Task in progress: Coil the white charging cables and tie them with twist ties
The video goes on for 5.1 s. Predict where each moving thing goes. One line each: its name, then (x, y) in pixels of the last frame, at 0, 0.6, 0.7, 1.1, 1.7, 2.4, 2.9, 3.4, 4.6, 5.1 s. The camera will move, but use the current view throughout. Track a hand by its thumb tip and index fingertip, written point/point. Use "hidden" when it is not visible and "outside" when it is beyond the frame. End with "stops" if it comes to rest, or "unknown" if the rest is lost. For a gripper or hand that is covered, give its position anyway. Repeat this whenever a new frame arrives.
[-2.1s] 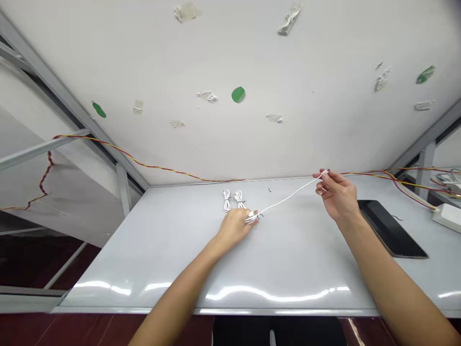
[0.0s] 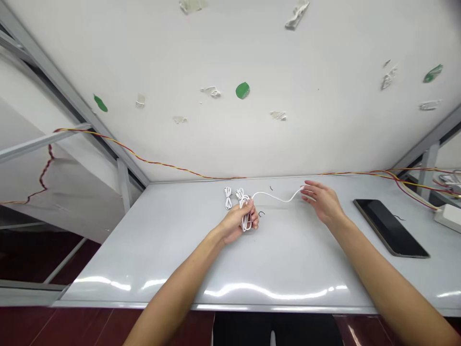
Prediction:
white charging cable: (247, 213) (247, 203) (247, 204) (254, 213) (245, 205) (254, 222) (261, 226) (266, 243) (270, 226) (254, 203)
left hand: (255, 199)/(254, 213) (252, 198)/(252, 204) (255, 201)/(255, 206) (265, 212)/(265, 219) (261, 204)/(256, 205) (265, 207)/(268, 219) (279, 249)/(274, 226) (289, 269)/(270, 248) (274, 218)/(271, 230) (257, 200)/(257, 206)
right hand: (304, 185)/(305, 181) (272, 208)/(267, 202) (266, 218)/(261, 203) (270, 207)/(263, 209) (261, 226)/(253, 223) (265, 226)/(258, 229) (263, 229)/(260, 218) (267, 235)/(269, 241) (278, 211)/(270, 210) (261, 213)/(264, 214)

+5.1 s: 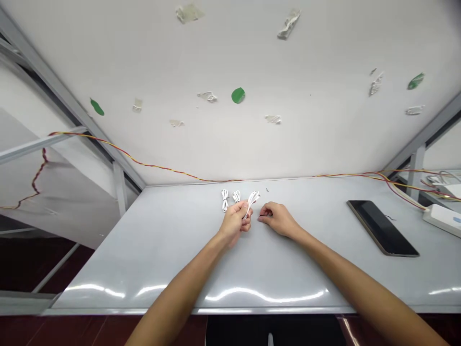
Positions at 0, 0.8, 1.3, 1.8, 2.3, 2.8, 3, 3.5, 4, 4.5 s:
white charging cable: (250, 205) (268, 223) (269, 217) (266, 217) (263, 217) (263, 220) (261, 230) (264, 219) (261, 213) (261, 214)
black twist tie: (260, 215) (267, 203) (268, 201) hidden hidden hidden hidden hidden hidden hidden
left hand: (253, 202)/(253, 208) (272, 229)/(278, 222) (265, 218)/(268, 221) (265, 217)/(264, 213) (262, 216)/(260, 218) (261, 217)/(257, 223) (261, 224)/(254, 230) (262, 217)/(260, 213) (260, 211)/(258, 212) (260, 216)/(254, 218)
right hand: (257, 215)/(261, 216) (267, 203)/(272, 208) (268, 200)/(274, 203) (266, 210)/(266, 209) (272, 213)/(262, 215) (271, 214)/(262, 219) (272, 222)/(261, 229) (264, 218)/(264, 213) (263, 220)/(267, 213) (264, 220)/(260, 205)

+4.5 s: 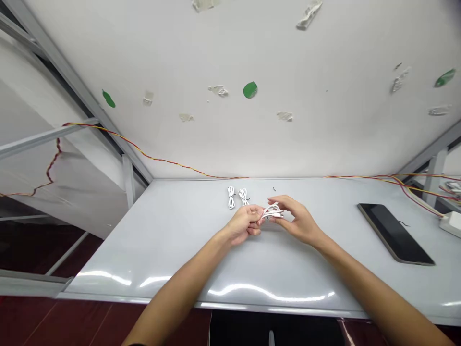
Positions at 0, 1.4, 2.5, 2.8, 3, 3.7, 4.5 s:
white charging cable: (269, 212) (268, 215) (269, 213) (271, 216) (271, 217) (249, 199) (249, 199)
black twist tie: hidden hidden hidden hidden (272, 217) (249, 199) (249, 199)
left hand: (268, 214)/(261, 216) (271, 215)/(273, 219) (269, 216)/(271, 207) (265, 218)/(272, 215) (265, 219)/(272, 216) (250, 202)/(248, 199) (250, 202)/(249, 198)
right hand: (272, 218)/(268, 203) (275, 215)/(267, 214) (274, 214)/(270, 214) (273, 214)/(272, 214) (272, 211)/(273, 214) (280, 196)/(275, 200) (274, 203)/(272, 200)

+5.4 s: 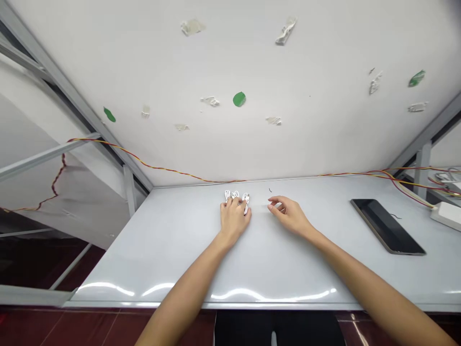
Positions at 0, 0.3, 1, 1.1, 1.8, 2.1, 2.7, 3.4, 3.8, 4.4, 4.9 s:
white charging cable: (246, 203) (245, 202) (247, 204) (248, 204) (256, 208) (260, 210) (261, 214) (259, 215) (257, 214) (259, 215) (261, 212)
black twist tie: hidden hidden (247, 204) (248, 204) (256, 208) (260, 210) (261, 214) hidden hidden hidden hidden
left hand: (248, 208)/(248, 205) (247, 207)/(246, 206) (250, 209)/(248, 206) (250, 210)/(248, 205) (255, 215)/(256, 210) (257, 217)/(261, 206) (258, 217)/(262, 210) (259, 215)/(260, 217) (259, 217)/(260, 212) (257, 219)/(262, 215) (256, 218)/(261, 217)
right hand: (270, 206)/(268, 202) (270, 207)/(268, 203) (270, 207)/(268, 203) (270, 207)/(268, 204) (270, 209)/(267, 205) (269, 212)/(264, 202) (271, 215)/(263, 211) (268, 214)/(261, 211) (266, 213)/(260, 211) (267, 212)/(260, 213) (267, 213)/(258, 209)

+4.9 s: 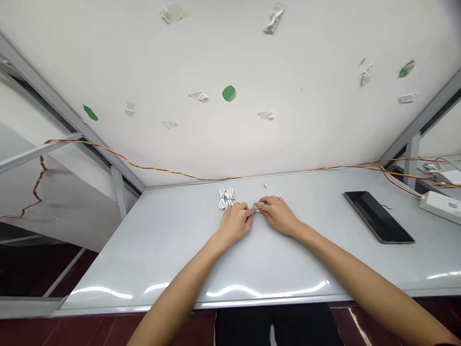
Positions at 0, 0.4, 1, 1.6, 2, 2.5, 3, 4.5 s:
white charging cable: (256, 210) (244, 198) (242, 199) (254, 212) (253, 214) (254, 213) (255, 209) (257, 210)
left hand: (251, 216)/(256, 215) (243, 206)/(243, 205) (241, 205)/(241, 205) (252, 214)/(255, 217) (254, 214)/(259, 214) (260, 217)/(262, 210) (257, 210)/(259, 210) (261, 213)/(261, 209)
right hand: (262, 210)/(253, 207) (263, 207)/(257, 197) (263, 208)/(257, 199) (260, 214)/(252, 200) (260, 218)/(252, 210) (263, 215)/(255, 216) (260, 207)/(254, 209) (261, 207)/(260, 206)

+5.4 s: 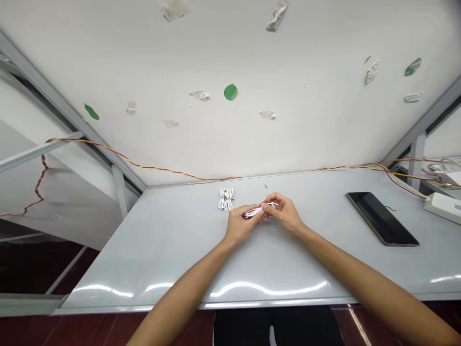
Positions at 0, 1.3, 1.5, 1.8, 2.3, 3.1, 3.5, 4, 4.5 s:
white charging cable: (259, 210) (254, 206) (255, 206) (256, 209) (251, 205) (236, 200) (237, 201) (241, 203) (252, 209)
left hand: (265, 213)/(263, 208) (258, 207)/(257, 207) (259, 208)/(260, 209) (260, 216)/(256, 201) (249, 210)/(252, 205) (234, 204)/(236, 198) (238, 204)/(237, 196) (241, 207)/(240, 200) (250, 215)/(254, 205)
right hand: (263, 205)/(267, 205) (260, 208)/(257, 202) (261, 205)/(260, 202) (263, 202)/(263, 203) (264, 198)/(262, 198) (263, 199)/(262, 198) (263, 200)/(261, 198) (263, 200)/(261, 198) (261, 206)/(260, 202)

